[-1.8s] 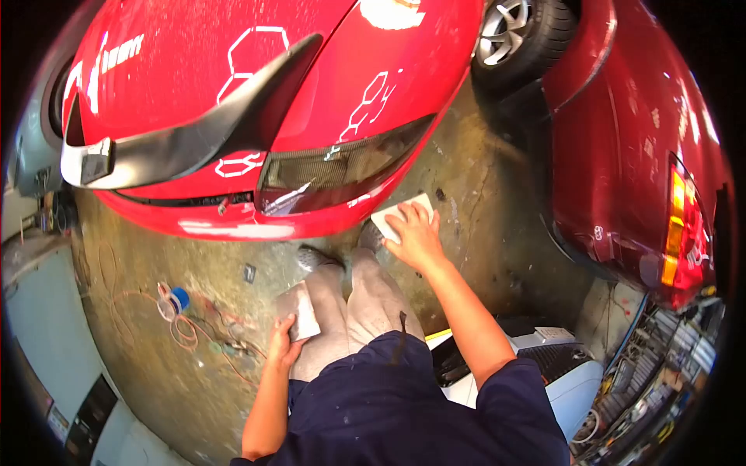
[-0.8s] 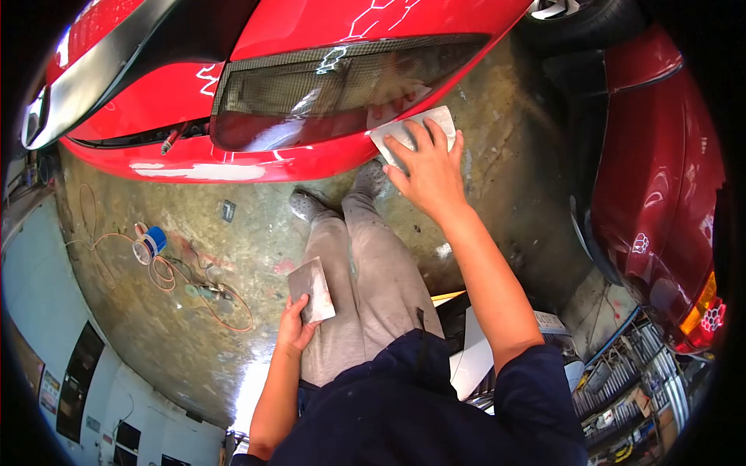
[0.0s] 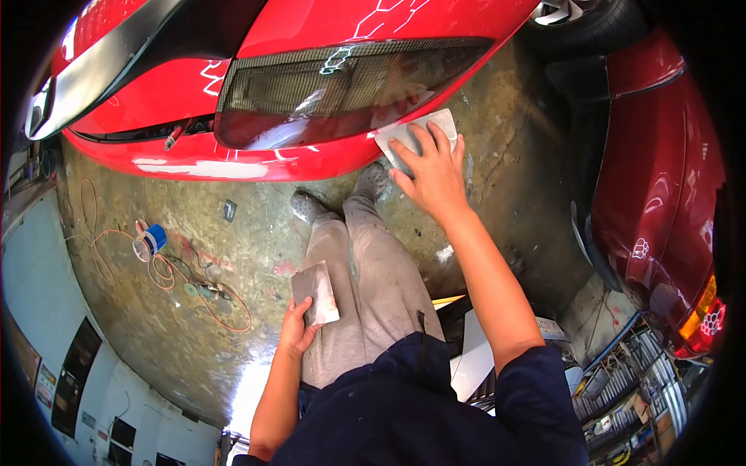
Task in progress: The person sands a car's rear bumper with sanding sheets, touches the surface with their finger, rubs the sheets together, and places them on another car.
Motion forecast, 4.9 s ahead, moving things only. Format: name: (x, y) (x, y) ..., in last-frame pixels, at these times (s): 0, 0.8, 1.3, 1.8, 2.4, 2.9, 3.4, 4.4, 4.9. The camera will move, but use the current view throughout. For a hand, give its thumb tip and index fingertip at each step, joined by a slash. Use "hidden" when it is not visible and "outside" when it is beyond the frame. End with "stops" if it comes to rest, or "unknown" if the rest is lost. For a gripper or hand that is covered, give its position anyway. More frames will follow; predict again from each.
dark metal spreader sheet with pink putty blob: (315, 295) (316, 296) (316, 296) (316, 297) (316, 297) (316, 296) (316, 296) (272, 324) (175, 407)
light silver-blue spreader sheet: (416, 140) (415, 141) (418, 149) (410, 138) (414, 144) (413, 136) (416, 140) (428, 285) (188, 444)
left hand: (309, 299)/(309, 288) (310, 300)/(309, 291) (310, 300)/(309, 291) (310, 301)/(310, 291) (311, 300)/(310, 291) (310, 300)/(310, 290) (310, 300)/(310, 289) (260, 335)/(259, 316) (174, 413)/(168, 398)
right hand: (398, 173)/(394, 145) (396, 175)/(393, 146) (398, 178)/(395, 150) (390, 170)/(386, 143) (395, 177)/(391, 150) (396, 170)/(393, 140) (399, 173)/(397, 143) (502, 272)/(430, 256) (222, 449)/(188, 457)

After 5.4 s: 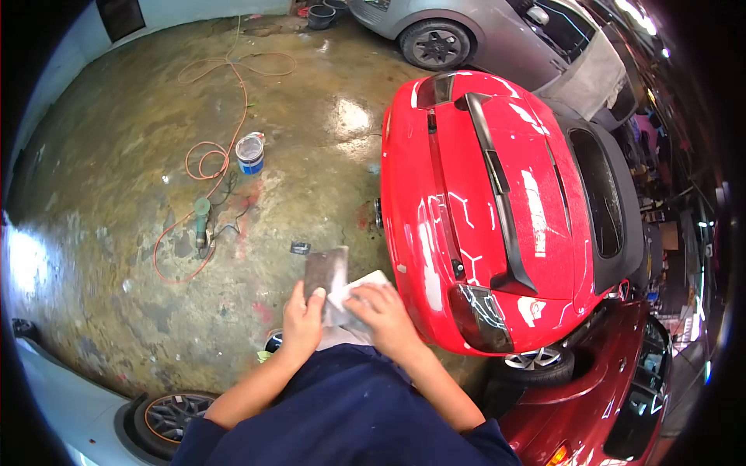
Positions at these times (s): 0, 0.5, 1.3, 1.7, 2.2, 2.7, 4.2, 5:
dark metal spreader sheet with pink putty blob: (326, 283) (332, 201) (346, 173) (346, 192) (344, 249) (350, 257) (351, 253) (355, 250)
light silver-blue spreader sheet: (360, 292) (366, 225) (365, 159) (360, 185) (355, 251) (360, 258) (362, 255) (365, 254)
left hand: (319, 290)/(318, 280) (328, 202)/(323, 196) (342, 162)/(345, 168) (345, 186)/(346, 189) (345, 244)/(348, 250) (351, 252)/(355, 257) (352, 247)/(357, 253) (356, 244)/(360, 251)
right hand: (367, 319)/(348, 301) (368, 255)/(361, 231) (385, 167)/(368, 160) (353, 228)/(351, 231) (372, 265)/(373, 267) (388, 277)/(404, 269) (386, 277)/(398, 272) (395, 264)/(413, 266)

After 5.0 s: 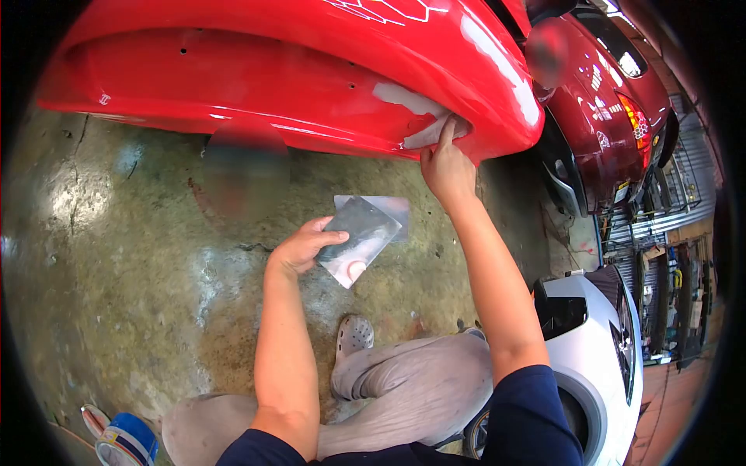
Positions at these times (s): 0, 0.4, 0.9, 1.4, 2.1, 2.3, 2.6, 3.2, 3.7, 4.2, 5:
dark metal spreader sheet with pink putty blob: (357, 240) (348, 238) (347, 240) (368, 258) (378, 231) (346, 248) (360, 254) (357, 342) (344, 335) (349, 325) (345, 318)
light silver-blue spreader sheet: (378, 216) (366, 212) (368, 216) (394, 237) (388, 182) (368, 170) (340, 163) (400, 119) (406, 127) (401, 128) (400, 125)
left hand: (348, 236)/(353, 225) (337, 233)/(343, 223) (337, 236)/(343, 226) (362, 257)/(364, 251) (364, 234)/(367, 219) (328, 245)/(333, 228) (338, 259)/(339, 241) (353, 353)/(341, 344) (335, 344)/(331, 337) (339, 334)/(338, 328) (338, 323)/(334, 321)
right hand: (427, 150)/(460, 116) (421, 156)/(454, 121) (420, 176)/(426, 154) (415, 211)/(411, 193) (410, 197)/(396, 183) (387, 173)/(376, 160) (353, 179)/(343, 152) (410, 134)/(409, 127) (421, 134)/(418, 129) (418, 134)/(409, 131) (416, 132)/(410, 132)

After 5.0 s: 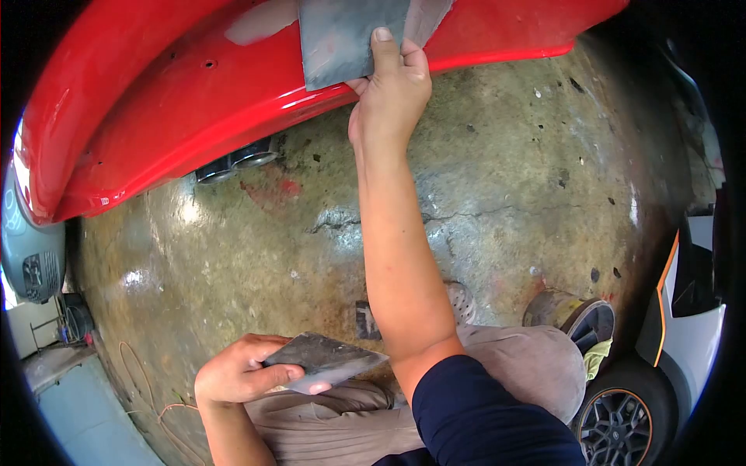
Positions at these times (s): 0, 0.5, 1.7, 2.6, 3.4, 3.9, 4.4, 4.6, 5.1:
dark metal spreader sheet with pink putty blob: (322, 362) (325, 365) (323, 365) (286, 341) (209, 299) (277, 328) (261, 325) (265, 329) (276, 328)
light silver-blue spreader sheet: (352, 37) (356, 34) (376, 25) (247, 148) (160, 242) (238, 256) (222, 253) (226, 258) (240, 258)
left hand: (301, 374)/(305, 366) (304, 380)/(309, 371) (301, 381)/(308, 369) (273, 360)/(286, 321) (190, 314)/(209, 272) (260, 343)/(275, 302) (245, 340)/(262, 301) (251, 344)/(266, 303) (260, 345)/(269, 300)
right hand: (383, 32)/(385, 35) (388, 26)/(384, 30) (405, 34)/(410, 40) (284, 183)/(276, 160) (313, 104)/(281, 136) (382, 49)/outside (417, 135)/(403, 86) (451, 80)/(424, 12) (462, 74)/(436, 19)

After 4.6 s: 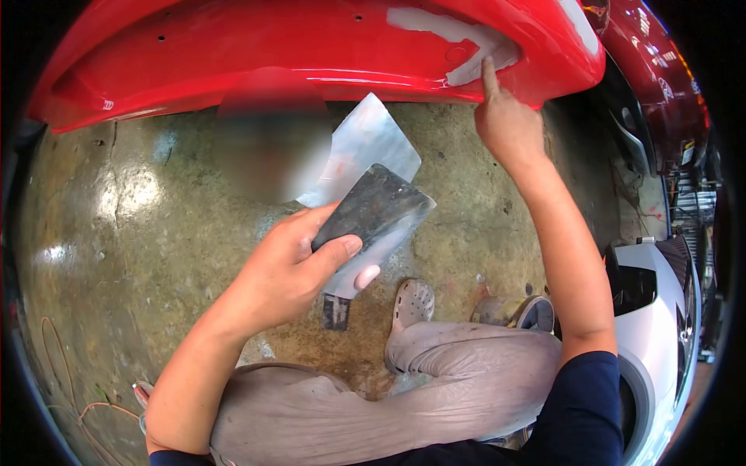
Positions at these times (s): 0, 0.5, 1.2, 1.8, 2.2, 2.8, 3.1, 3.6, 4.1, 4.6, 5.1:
dark metal spreader sheet with pink putty blob: (371, 230) (367, 238) (405, 276) (384, 288) (384, 287) (384, 285) (385, 287) (384, 284) (384, 289) (359, 256) (299, 235)
light silver-blue spreader sheet: (359, 153) (360, 162) (393, 145) (485, 110) (487, 96) (489, 93) (483, 102) (493, 94) (376, 165) (332, 142) (260, 171)
left hand: (359, 241)/(366, 210) (354, 251)/(354, 216) (388, 291)/(392, 231) (370, 306)/(380, 244) (369, 305)/(382, 241) (368, 301)/(386, 235) (369, 300)/(383, 234) (366, 301)/(379, 235) (372, 298)/(374, 266) (337, 264)/(338, 226) (273, 232)/(283, 204)
right hand: (492, 107)/(490, 65) (493, 106)/(488, 70) (443, 156)/(411, 153) (505, 98)/(502, 90) (508, 80)/(509, 75) (507, 81)/(508, 76) (502, 81)/(504, 76) (514, 79)/(517, 73) (394, 167)/(383, 155) (374, 148)/(327, 171) (406, 189)/(384, 159)

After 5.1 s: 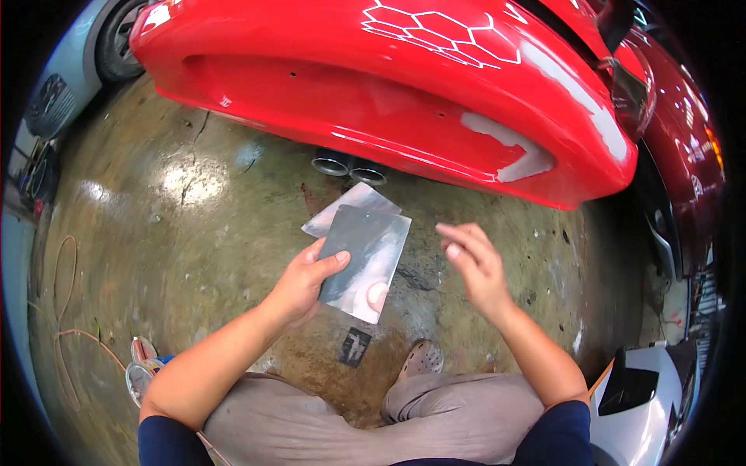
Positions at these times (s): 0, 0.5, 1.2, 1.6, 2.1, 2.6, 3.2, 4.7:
dark metal spreader sheet with pink putty blob: (362, 262) (370, 254) (369, 259) (377, 274) (376, 276) (376, 280) (381, 280) (382, 281)
light silver-blue spreader sheet: (350, 210) (354, 195) (352, 215) (361, 229) (365, 231) (362, 232) (374, 232) (375, 230)
left hand: (348, 253)/(356, 238) (351, 245)/(363, 229) (354, 250)/(363, 237) (364, 263)/(372, 250) (363, 261)/(370, 246) (363, 261)/(368, 247) (369, 264)/(376, 248) (369, 265)/(375, 250)
right hand: (444, 251)/(435, 227) (409, 297)/(384, 269) (509, 239)/(493, 207) (545, 183)/(547, 157) (528, 184)/(545, 149) (511, 202)/(527, 163) (533, 195)/(539, 157) (534, 195)/(540, 157)

